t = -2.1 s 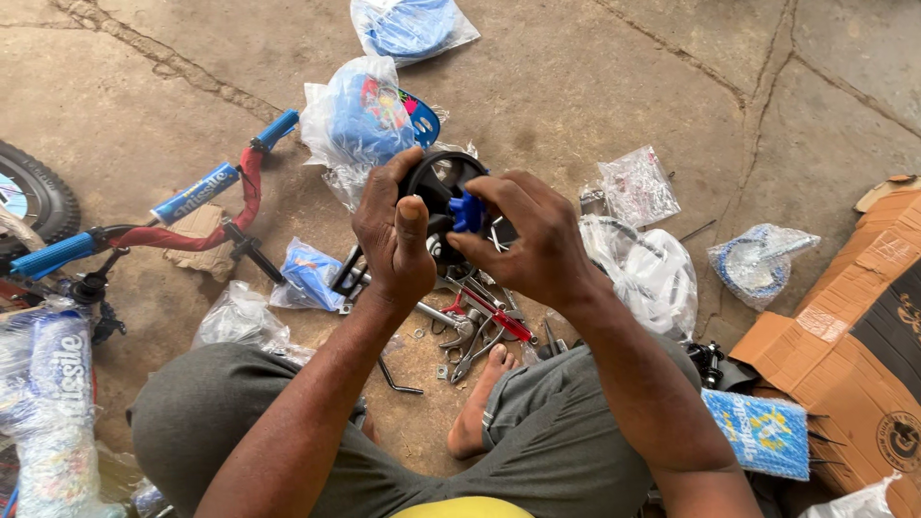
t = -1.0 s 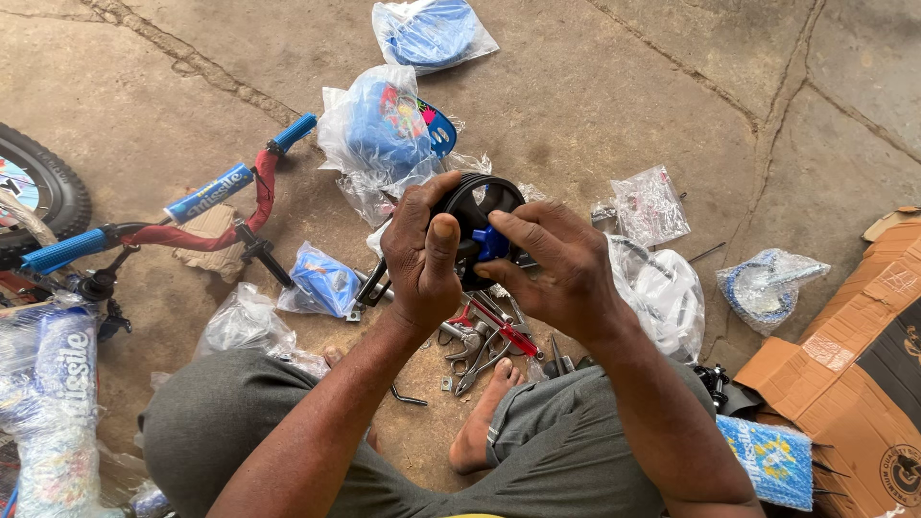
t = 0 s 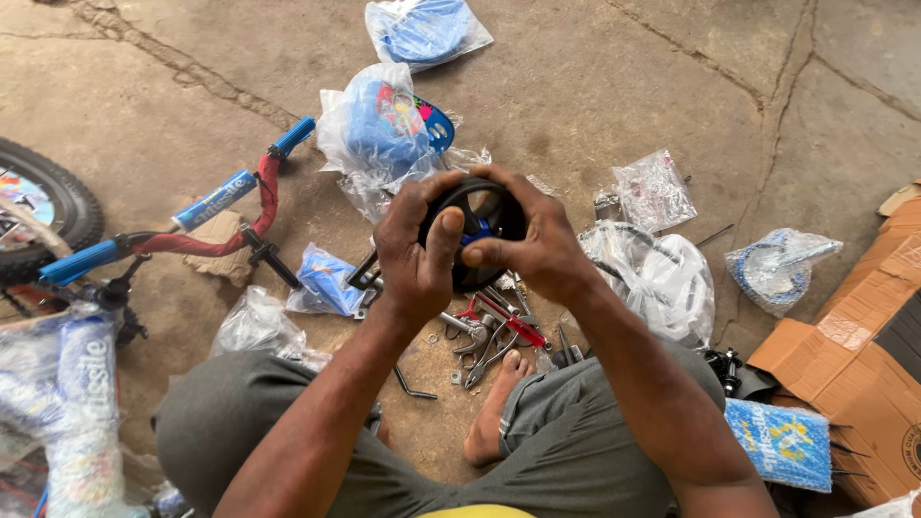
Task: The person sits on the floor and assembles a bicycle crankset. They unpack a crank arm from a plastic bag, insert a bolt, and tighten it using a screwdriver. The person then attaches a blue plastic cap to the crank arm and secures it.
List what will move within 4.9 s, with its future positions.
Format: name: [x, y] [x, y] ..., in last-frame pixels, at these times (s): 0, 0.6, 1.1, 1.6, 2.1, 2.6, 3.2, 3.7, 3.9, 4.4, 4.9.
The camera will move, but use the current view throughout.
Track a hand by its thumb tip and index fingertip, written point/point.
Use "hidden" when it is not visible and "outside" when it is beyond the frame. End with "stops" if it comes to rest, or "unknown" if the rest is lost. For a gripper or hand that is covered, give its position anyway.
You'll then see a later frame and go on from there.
black plastic training wheel: [473, 233] [494, 226] [599, 255] [560, 282] [545, 281] stops
blue star-shaped hub cap: [479, 230] [500, 236] [597, 265] [566, 274] [538, 282] stops
black plastic training wheel: hidden [471, 264] [471, 264] [471, 264] [471, 264] [466, 257] [460, 249] [515, 192] [508, 200] [519, 213] [532, 207]
black slotted metal bracket with axle bolt: [407, 388] [407, 388] [407, 388] [407, 388] [388, 355] [430, 196] [445, 172] [470, 219] [460, 234] [455, 239] [492, 230]
left hand: [457, 214]/[457, 180] [466, 201]/[460, 189] [505, 199]/[494, 200] [437, 178]/[427, 181] [444, 181]/[430, 178] [437, 201]/[388, 180] [446, 206]/[436, 201] [456, 233]/[452, 233] [455, 235]/[449, 234] [467, 238]/[462, 237] [481, 237]/[472, 237]
right hand: [471, 258]/[472, 178] [511, 217]/[510, 172] [599, 256]/[621, 229] [566, 285]/[578, 267] [389, 383]/[400, 370] [412, 251]/[419, 253] [429, 268]/[454, 227] [571, 198]/[527, 140] [563, 210]/[519, 136] [566, 221]/[523, 143] [573, 224]/[542, 139]

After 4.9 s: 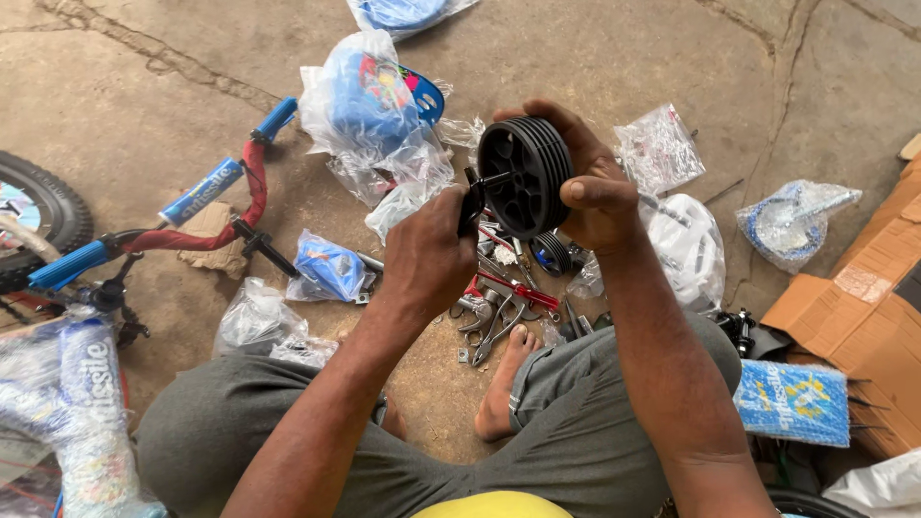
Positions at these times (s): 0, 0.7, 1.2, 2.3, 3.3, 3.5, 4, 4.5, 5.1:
black plastic training wheel: [524, 176] [492, 214] [509, 195] [459, 164] [387, 134] [387, 134] [399, 146] stops
black slotted metal bracket with axle bolt: [471, 204] [479, 341] hidden [510, 291] [364, 218] [345, 198] [401, 243] [418, 250] [427, 267]
left hand: [473, 212]/[464, 212] [481, 260]/[489, 251] [489, 236]/[484, 229] [460, 208]/[458, 187] [370, 171]/[390, 150] [371, 177]/[390, 159] [380, 177]/[404, 157] [388, 180]/[408, 157] [388, 182]/[410, 167]
right hand: [569, 191]/[530, 98] [501, 279]/[481, 166] [499, 243]/[511, 130] [498, 184]/[501, 142] [435, 307]/[417, 285] [424, 312]/[431, 312] [437, 322]/[427, 323] [435, 325]/[432, 327] [434, 327]/[436, 321]

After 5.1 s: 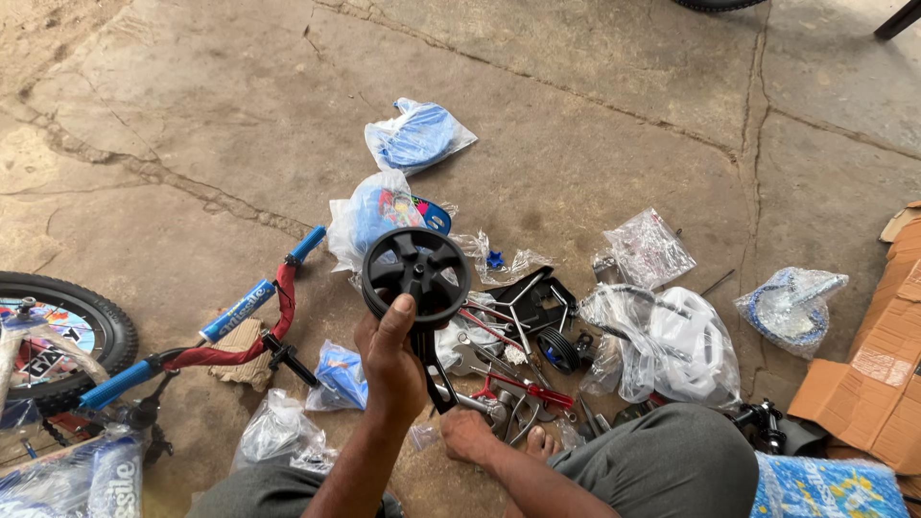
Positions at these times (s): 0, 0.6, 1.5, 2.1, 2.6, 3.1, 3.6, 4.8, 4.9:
black plastic training wheel: [416, 276] [414, 275] [414, 279] [411, 278] [411, 279] [416, 277] [474, 314] [483, 316] [485, 314]
black slotted metal bracket with axle bolt: [433, 374] [433, 374] [433, 380] [432, 379] [432, 381] [434, 380] [448, 406] [452, 414] [452, 415]
small metal nut: hidden hidden hidden hidden hidden hidden [525, 301] [494, 309] [494, 306]
left hand: [405, 301]/[422, 287] [402, 299]/[422, 286] [401, 304]/[425, 290] [399, 301]/[424, 292] [399, 303]/[420, 289] [413, 307]/[420, 283] [457, 327]/[472, 307] [468, 312]/[486, 308] [472, 315]/[484, 305]
right hand: [449, 431]/[451, 426] [431, 428]/[436, 428] [456, 421]/[448, 425] [460, 430]/[449, 431] [456, 434]/[446, 431] [436, 395]/[426, 391] [541, 314]/[541, 305] [496, 310]/[505, 304] [499, 299]/[508, 294]

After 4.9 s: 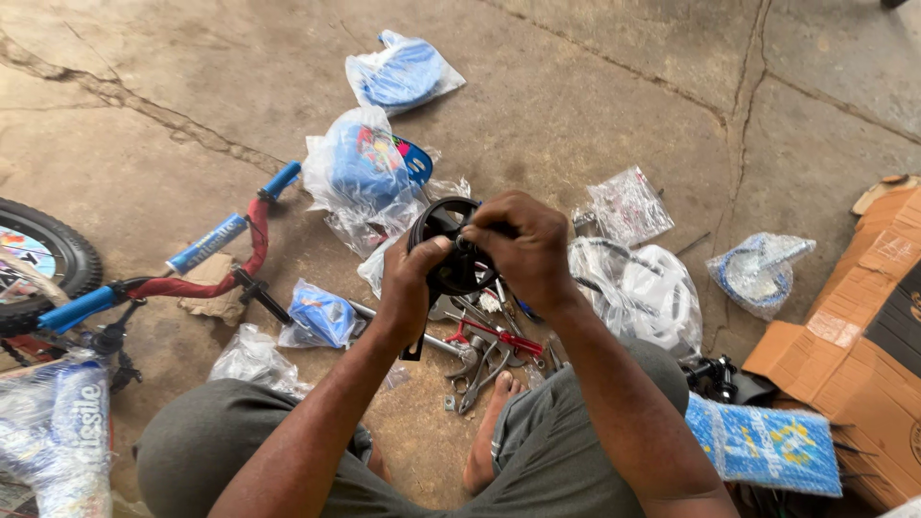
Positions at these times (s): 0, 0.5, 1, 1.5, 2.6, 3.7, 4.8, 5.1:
black plastic training wheel: [455, 245] [438, 247] [420, 237] [395, 225] [403, 237] [410, 235] [416, 249] [416, 248]
black slotted metal bracket with axle bolt: [416, 341] [402, 347] [388, 352] [375, 355] hidden hidden hidden hidden
small metal nut: [463, 235] [456, 243] [437, 232] [402, 220] [412, 232] [427, 230] stops
left hand: [441, 243]/[455, 237] [434, 248]/[437, 229] [413, 238]/[418, 222] [384, 226]/[392, 206] [397, 228]/[405, 220] [358, 211]/[402, 235] [383, 220]/[416, 252] [387, 223]/[417, 253]
right hand: [469, 228]/[478, 223] [479, 244]/[467, 237] [469, 235]/[451, 228] [469, 205]/[465, 200] [420, 238]/[417, 221] [444, 217]/[438, 203] [432, 241]/[417, 234] [440, 233]/[435, 230]

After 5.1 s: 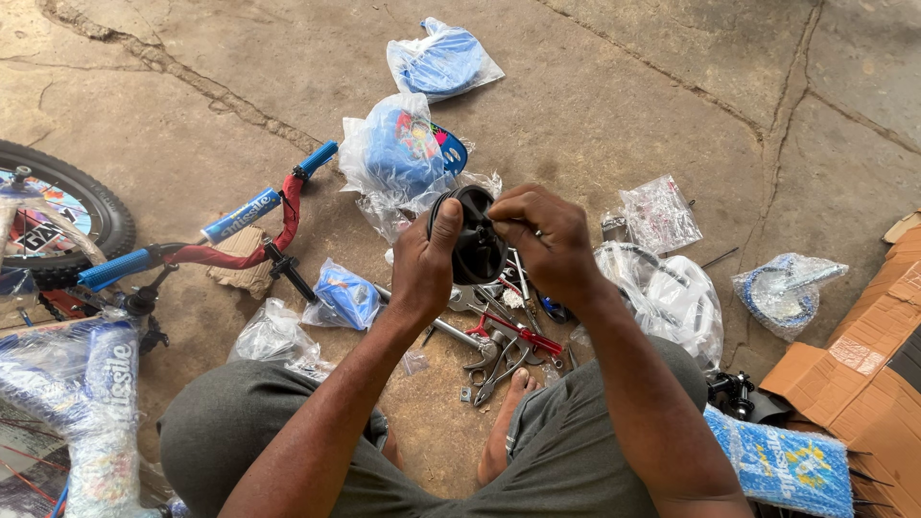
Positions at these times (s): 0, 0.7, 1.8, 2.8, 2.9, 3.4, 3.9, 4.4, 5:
black plastic training wheel: [469, 236] [480, 225] [499, 224] [501, 252] stops
black slotted metal bracket with axle bolt: hidden hidden hidden [440, 320] [440, 320] [427, 333] hidden hidden hidden
small metal nut: [485, 219] [502, 217] [519, 224] [509, 243] [509, 243] [506, 243] [505, 241] stops
left hand: [446, 209]/[466, 241] [489, 228]/[476, 222] [502, 239]/[493, 217] [463, 200]/[490, 249] [462, 200]/[490, 249] [465, 201]/[487, 248] [478, 207]/[482, 242] [470, 201]/[478, 238] [473, 210]/[482, 242]
right hand: [496, 224]/[492, 220] [511, 223]/[507, 217] [530, 222]/[527, 216] [514, 241]/[512, 236] [517, 241]/[512, 235] [509, 242]/[506, 236] [512, 244]/[510, 239] [510, 235]/[508, 232] [510, 244]/[495, 239]

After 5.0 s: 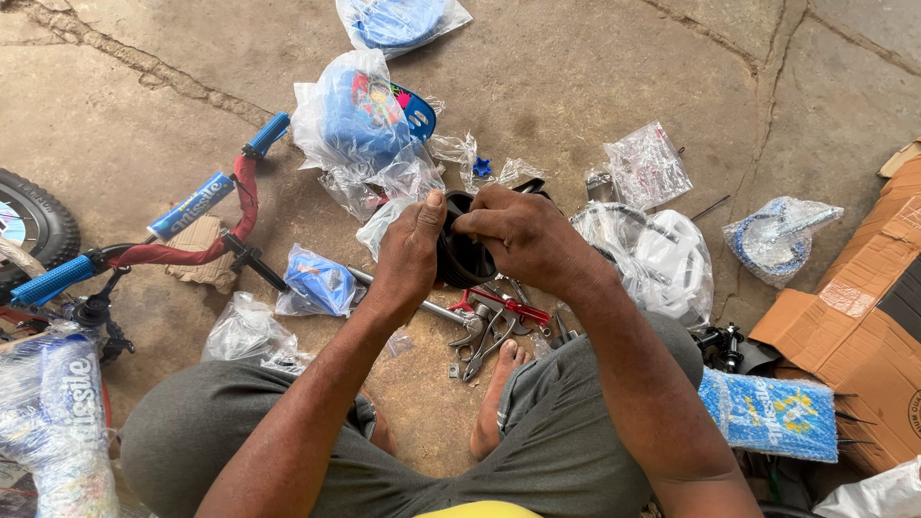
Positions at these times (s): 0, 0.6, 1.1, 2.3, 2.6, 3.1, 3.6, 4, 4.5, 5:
black plastic training wheel: [465, 239] [458, 225] [453, 216] [443, 218] [446, 212] [455, 210] [514, 282] [512, 316] [519, 315] [519, 317]
black slotted metal bracket with axle bolt: hidden [403, 314] [413, 301] [429, 294] [431, 291] [441, 293] [476, 389] [465, 397] stops
small metal nut: [465, 225] [461, 223] [455, 215] [445, 218] [448, 212] [457, 210] [522, 283] [516, 317] [522, 315] [524, 317]
red-handled screwdriver: [515, 307] [515, 307] [515, 307] [515, 307] [488, 294] [518, 271] [611, 342] [596, 362] [588, 350] [589, 347]
left hand: [431, 196]/[448, 227] [436, 227]/[441, 186] [440, 235]/[412, 176] [431, 226]/[416, 195] [436, 220]/[417, 183] [444, 223]/[424, 178] [507, 291]/[485, 240] [505, 324]/[487, 290] [514, 324]/[492, 288] [515, 326]/[493, 286]
right hand: [476, 231]/[459, 226] [486, 190]/[480, 168] [484, 182]/[481, 174] [489, 194]/[490, 191] [501, 304]/[500, 294] [489, 208]/[499, 196] [614, 361]/[597, 311] [608, 389]/[592, 344] [601, 379]/[586, 332] [609, 376]/[584, 329]

